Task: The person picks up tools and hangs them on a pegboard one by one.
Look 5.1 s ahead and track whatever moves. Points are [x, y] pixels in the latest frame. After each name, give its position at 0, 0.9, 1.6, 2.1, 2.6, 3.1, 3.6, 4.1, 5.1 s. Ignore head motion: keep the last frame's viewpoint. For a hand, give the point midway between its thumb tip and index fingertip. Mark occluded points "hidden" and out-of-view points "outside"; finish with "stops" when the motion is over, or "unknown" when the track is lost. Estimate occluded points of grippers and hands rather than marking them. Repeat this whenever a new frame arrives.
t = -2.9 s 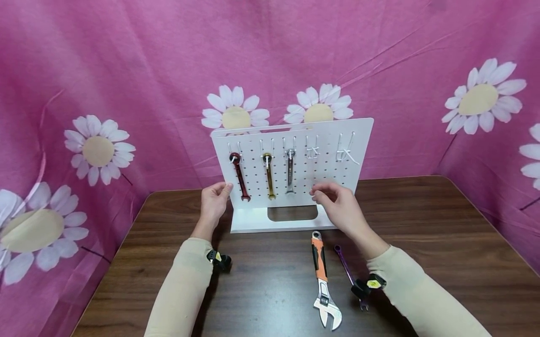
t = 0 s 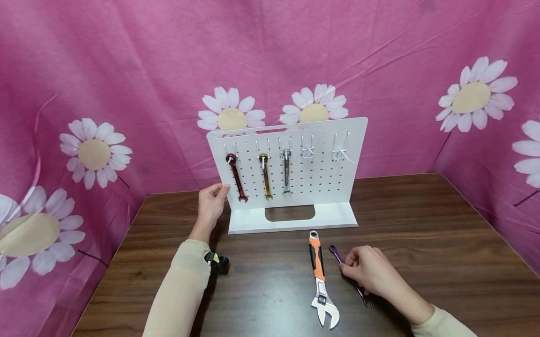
purple combination wrench: [348, 274] [348, 269] [333, 237] [326, 217] [325, 195] [319, 184] [316, 182] [312, 175] [308, 168]
right hand: [353, 274] [350, 264] [338, 229] [332, 210] [332, 190] [326, 178] [322, 175] [319, 171] [324, 183]

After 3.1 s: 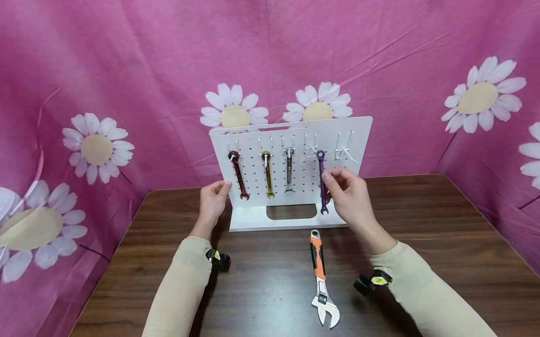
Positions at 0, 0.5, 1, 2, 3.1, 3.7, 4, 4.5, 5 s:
purple combination wrench: [322, 183] [319, 182] [315, 174] [311, 166] stops
right hand: [329, 177] [325, 175] [322, 170] [327, 182] [332, 218] [333, 236] [331, 247] [330, 263] [325, 266]

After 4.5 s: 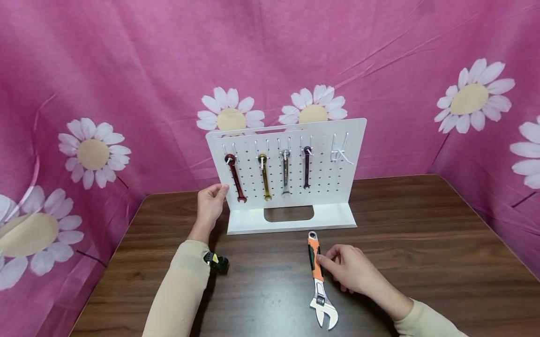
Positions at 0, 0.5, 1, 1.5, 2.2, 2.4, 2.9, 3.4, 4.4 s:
orange-handled adjustable wrench: [319, 281] [319, 281] [320, 281] [328, 272] [336, 256] [341, 244] [346, 224] [351, 207] [344, 192]
right hand: [328, 264] [322, 266] [322, 268] [329, 260] [335, 242] [341, 230] [349, 212] [354, 197] [348, 180]

